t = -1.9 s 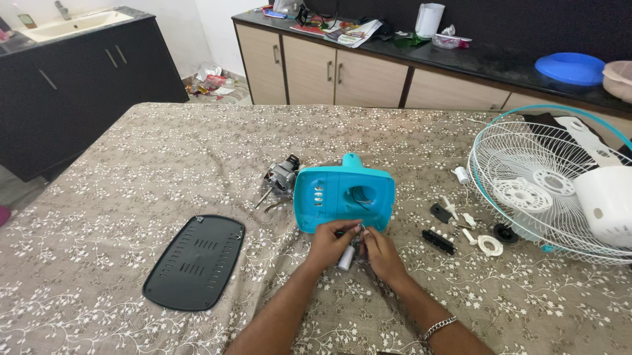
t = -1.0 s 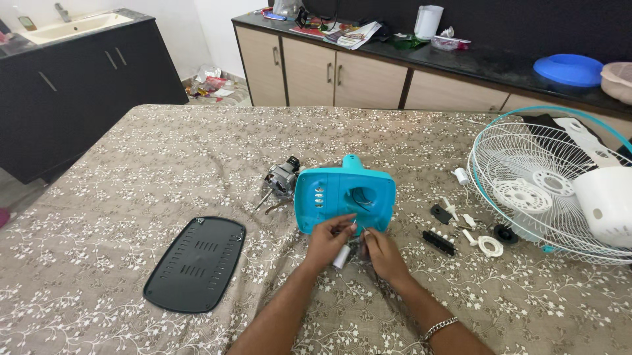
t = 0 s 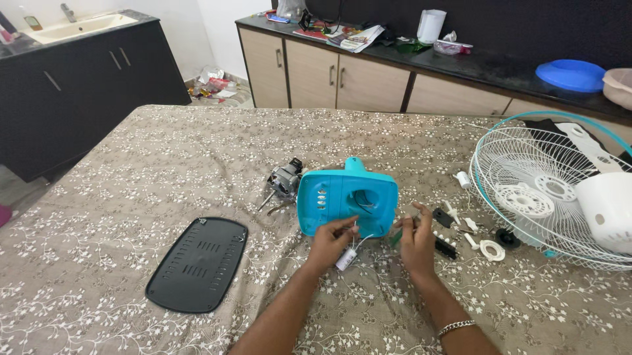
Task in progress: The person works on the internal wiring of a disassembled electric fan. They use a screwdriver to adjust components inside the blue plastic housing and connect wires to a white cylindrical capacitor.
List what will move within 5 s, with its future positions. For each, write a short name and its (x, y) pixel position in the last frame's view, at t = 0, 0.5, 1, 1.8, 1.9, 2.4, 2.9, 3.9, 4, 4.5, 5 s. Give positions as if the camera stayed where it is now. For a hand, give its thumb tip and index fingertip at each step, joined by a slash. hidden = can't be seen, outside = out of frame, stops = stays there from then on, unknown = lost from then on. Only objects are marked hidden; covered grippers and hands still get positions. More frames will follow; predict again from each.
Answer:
white cylindrical capacitor with wire leads: (346, 259) (349, 256) (368, 235) (383, 261) hidden hidden hidden (374, 245) (378, 243) (380, 240) (378, 246)
green-handled screwdriver: (397, 237) (406, 227) (420, 229) stops
left hand: (357, 229)/(357, 216) (350, 224)/(353, 218) (348, 224)/(353, 223) (356, 232)/(359, 225) (349, 226)/(358, 218) (361, 239)/(364, 239) (358, 240)/(360, 243) (362, 239)/(364, 244) (360, 238)/(362, 239) (349, 224)/(358, 224) (363, 244)/(361, 245)
right hand: (407, 217)/(411, 205) (397, 223)/(405, 209) (372, 243)/(372, 238) (366, 236)/(364, 235) (374, 239)/(373, 231) (373, 245)/(376, 239) (370, 248)/(370, 239) (372, 249)/(372, 240) (371, 245)/(372, 239) (370, 239)/(371, 235) (370, 250)/(371, 241)

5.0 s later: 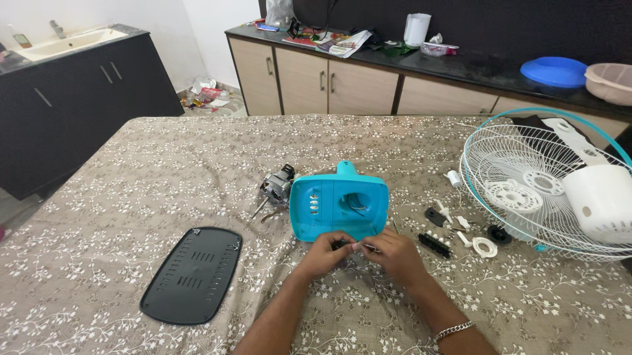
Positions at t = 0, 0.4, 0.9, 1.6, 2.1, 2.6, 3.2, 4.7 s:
white cylindrical capacitor with wire leads: (371, 248) (371, 247) (375, 243) (380, 278) (368, 251) (369, 250) (371, 248) (380, 279)
left hand: (356, 247)/(355, 248) (353, 246)/(354, 243) (346, 233)/(354, 236) (351, 242)/(354, 237) (353, 241)/(354, 245) (352, 244)/(353, 247) (345, 232)/(350, 241) (350, 242)/(352, 240)

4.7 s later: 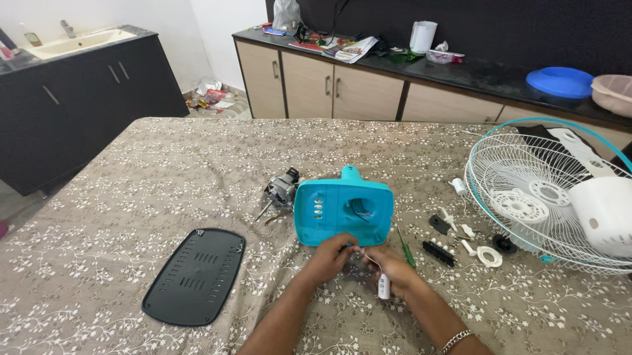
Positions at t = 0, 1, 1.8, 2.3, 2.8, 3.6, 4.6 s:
white cylindrical capacitor with wire leads: (384, 286) (380, 283) (390, 286) (371, 257) (392, 283) (375, 248) (379, 274)
right hand: (365, 249)/(364, 255) (365, 245)/(360, 250) (369, 249)/(366, 255) (363, 260)/(364, 249) (369, 250)/(366, 255) (367, 242)/(371, 239) (366, 243)/(363, 244)

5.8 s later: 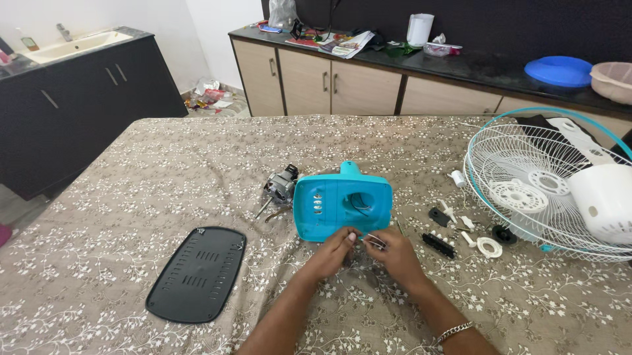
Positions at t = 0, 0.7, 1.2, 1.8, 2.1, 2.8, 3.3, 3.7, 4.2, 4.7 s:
white cylindrical capacitor with wire leads: (375, 243) (372, 247) (382, 275) (372, 246) (386, 276) (372, 247) (373, 246) (385, 269) (372, 247) (383, 260)
right hand: (367, 248)/(369, 240) (367, 252)/(368, 243) (365, 241)/(361, 243) (364, 249)/(366, 240) (365, 242)/(362, 246) (364, 250)/(365, 241) (366, 250)/(367, 241) (365, 243)/(361, 244) (363, 250)/(365, 240) (368, 233)/(365, 234)

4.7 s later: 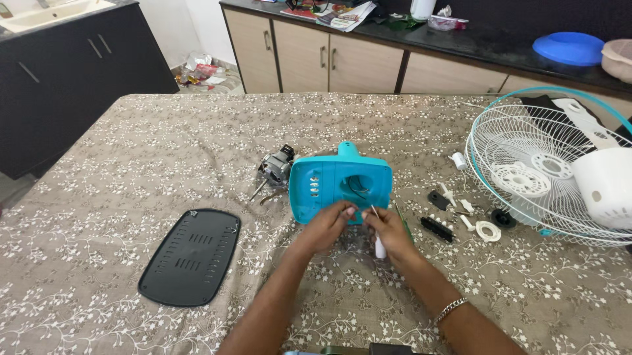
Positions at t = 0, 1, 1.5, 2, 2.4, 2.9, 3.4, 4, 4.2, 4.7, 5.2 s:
white cylindrical capacitor with wire leads: (380, 247) (367, 211) (371, 214) (366, 220) (377, 245) (365, 220) (378, 249) (368, 219) (365, 221) (366, 220) (371, 216)
left hand: (352, 215)/(353, 213) (351, 206)/(350, 205) (344, 204)/(350, 203) (349, 216)/(350, 221) (350, 220)/(350, 216) (347, 216)/(349, 222) (348, 220)/(348, 217) (349, 213)/(351, 219) (351, 216)/(351, 220) (350, 220)/(350, 219) (343, 211)/(343, 216)

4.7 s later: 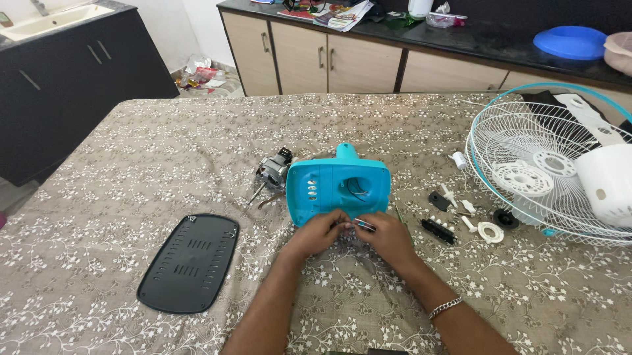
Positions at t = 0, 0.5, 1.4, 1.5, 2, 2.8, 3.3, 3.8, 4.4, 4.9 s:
white cylindrical capacitor with wire leads: (364, 226) (370, 221) (374, 252) (372, 256) (384, 250) (384, 269) (371, 258) (388, 245) (367, 245) (371, 241)
left hand: (348, 226)/(349, 224) (341, 217)/(342, 221) (344, 223)/(344, 219) (346, 223)/(346, 219) (311, 197)/(296, 191) (355, 210)/(361, 192) (356, 204)/(356, 194) (348, 203)/(346, 195) (343, 206)/(343, 197) (337, 204)/(323, 192)
right hand: (357, 230)/(359, 220) (357, 227)/(356, 225) (356, 223)/(359, 225) (358, 221)/(360, 226) (363, 223)/(355, 223) (377, 219)/(397, 217) (359, 269)/(362, 251) (378, 212)/(368, 216) (350, 256)/(355, 232) (350, 208)/(348, 195)

